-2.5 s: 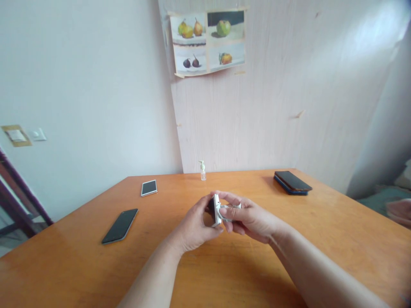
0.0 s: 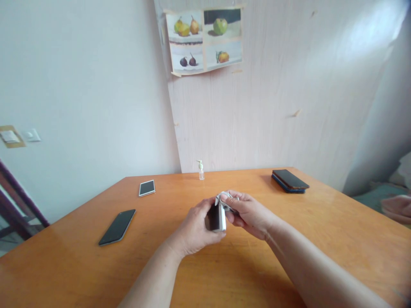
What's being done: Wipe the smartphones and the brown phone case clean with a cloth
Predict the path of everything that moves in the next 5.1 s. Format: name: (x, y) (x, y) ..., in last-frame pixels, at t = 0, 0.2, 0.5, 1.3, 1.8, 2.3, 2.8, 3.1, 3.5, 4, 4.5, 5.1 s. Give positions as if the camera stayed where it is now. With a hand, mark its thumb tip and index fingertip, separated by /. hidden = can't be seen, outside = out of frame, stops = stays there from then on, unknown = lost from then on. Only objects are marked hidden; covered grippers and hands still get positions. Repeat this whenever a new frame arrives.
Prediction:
white smartphone: (218, 216) (213, 208) (216, 214) (212, 211) (216, 214) (210, 214) (217, 212) (218, 210) (219, 211) (217, 207) (217, 207) (219, 210)
small grey-white cloth: (227, 200) (221, 210) (224, 199) (224, 204) (227, 198) (222, 205) (235, 204) (238, 204) (240, 204) (238, 209) (240, 205) (234, 196)
left hand: (223, 233)/(222, 202) (223, 229)/(219, 197) (222, 231)/(221, 200) (220, 228)/(220, 201) (223, 232)/(221, 197) (225, 230)/(219, 211) (218, 225)/(216, 211) (213, 218)/(217, 212) (212, 219)/(215, 213) (211, 215)/(213, 211) (212, 215)/(213, 215) (219, 220)/(215, 222)
right hand: (223, 198)/(222, 207) (223, 220)/(215, 201) (223, 202)/(223, 207) (220, 213)/(223, 205) (221, 201)/(222, 209) (217, 215)/(216, 205) (226, 198)/(230, 204) (231, 195)/(231, 201) (235, 194)/(240, 202) (243, 209)/(241, 210) (239, 206)/(239, 209) (233, 195)/(234, 198)

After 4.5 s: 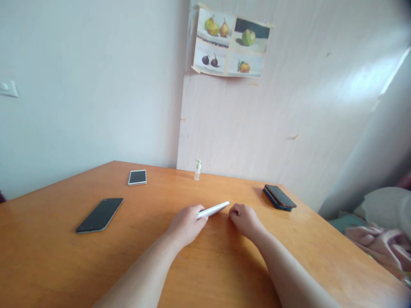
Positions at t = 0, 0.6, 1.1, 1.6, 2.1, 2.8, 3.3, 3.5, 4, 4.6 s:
small grey-white cloth: (234, 212) (230, 203) (232, 202) (213, 210) (212, 212) (226, 206) (217, 210) (216, 211) (230, 203) (227, 205)
left hand: (206, 218)/(207, 218) (213, 224)/(208, 225) (206, 220)/(204, 227) stops
right hand: (232, 213)/(231, 216) (230, 202)/(229, 205) (233, 201)/(231, 201) (219, 211)/(215, 212) (218, 211)/(213, 212) (228, 206)/(224, 207) (221, 209)/(215, 210) (221, 210)/(215, 208) (235, 200)/(231, 203) (228, 204)/(228, 205)

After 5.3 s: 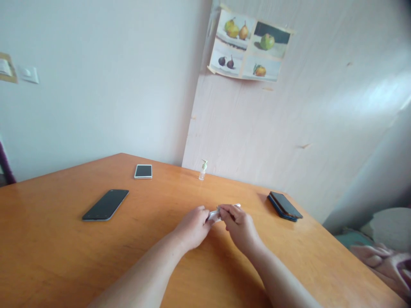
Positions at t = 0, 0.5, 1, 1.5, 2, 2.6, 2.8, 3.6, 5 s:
small grey-white cloth: (220, 212) (228, 211) (230, 210) (236, 209) (239, 210) (236, 206) (223, 209) (223, 209) hidden
left hand: (213, 219)/(209, 226) (213, 220)/(209, 227) (213, 220)/(209, 226) (213, 222)/(210, 226) (214, 222)/(210, 228) (213, 222)/(210, 226) (217, 221)/(214, 225) (216, 216)/(213, 218) (209, 228)/(205, 212)
right hand: (225, 210)/(220, 209) (230, 207)/(226, 211) (233, 206)/(229, 210) (237, 206)/(233, 212) (238, 206)/(235, 212) (238, 204)/(233, 206) (227, 209)/(221, 205) (226, 212)/(219, 210) (215, 224)/(210, 220)

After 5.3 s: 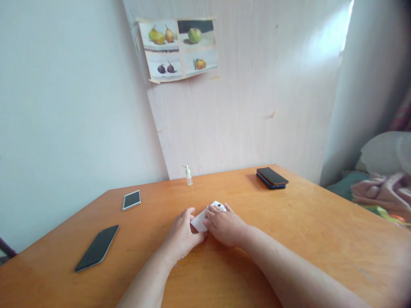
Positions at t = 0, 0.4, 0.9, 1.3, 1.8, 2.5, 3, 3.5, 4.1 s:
small grey-white cloth: hidden hidden (216, 203) (215, 207) (215, 212) hidden hidden (216, 210) (215, 205)
left hand: (203, 233)/(195, 211) (206, 234)/(196, 209) stops
right hand: (205, 223)/(202, 218) (210, 214)/(210, 209) (211, 212)/(211, 206) (210, 215)/(208, 209) (212, 220)/(209, 219) (213, 229)/(209, 227) (212, 228)/(207, 224) (213, 222)/(212, 216) (213, 215)/(212, 209)

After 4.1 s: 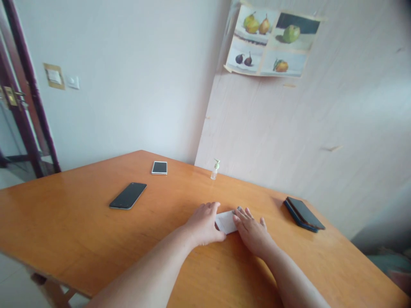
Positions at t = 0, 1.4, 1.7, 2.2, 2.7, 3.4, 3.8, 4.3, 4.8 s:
small grey-white cloth: (238, 210) (249, 219) (229, 224) (228, 225) (227, 225) (242, 215) stops
left hand: (224, 236)/(221, 207) (225, 238)/(222, 209) (226, 236)/(222, 211) (226, 235)/(222, 211) (225, 236)/(221, 215) (223, 237)/(222, 213) (223, 236)/(222, 209) (223, 236)/(220, 204) (223, 236)/(221, 205)
right hand: (234, 219)/(231, 212) (242, 227)/(240, 220) (233, 237)/(226, 229) (230, 237)/(224, 233) (232, 230)/(227, 238) (238, 221)/(235, 216) (236, 220)/(233, 213) (235, 216)/(234, 209) (236, 220)/(235, 211)

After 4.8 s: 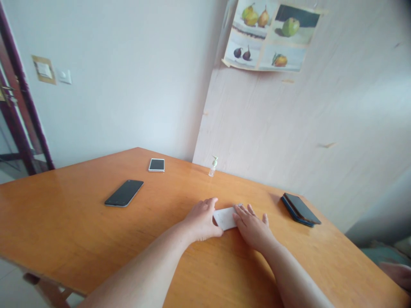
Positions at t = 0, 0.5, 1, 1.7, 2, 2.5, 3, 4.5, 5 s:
small grey-white cloth: (239, 208) (244, 211) (246, 214) (248, 217) (234, 221) (234, 221) (239, 216) hidden hidden
left hand: (220, 232)/(218, 201) (221, 233)/(219, 203) (221, 233)/(219, 205) (221, 231)/(220, 216) (220, 230)/(220, 217) (221, 231)/(219, 218) (221, 231)/(220, 217) stops
right hand: (234, 216)/(232, 207) (240, 219)/(237, 211) (242, 222)/(237, 218) (252, 220)/(247, 221) (237, 225)/(233, 224) (238, 226)/(235, 225) (243, 223)/(240, 223) (232, 217)/(229, 210) (231, 216)/(228, 210)

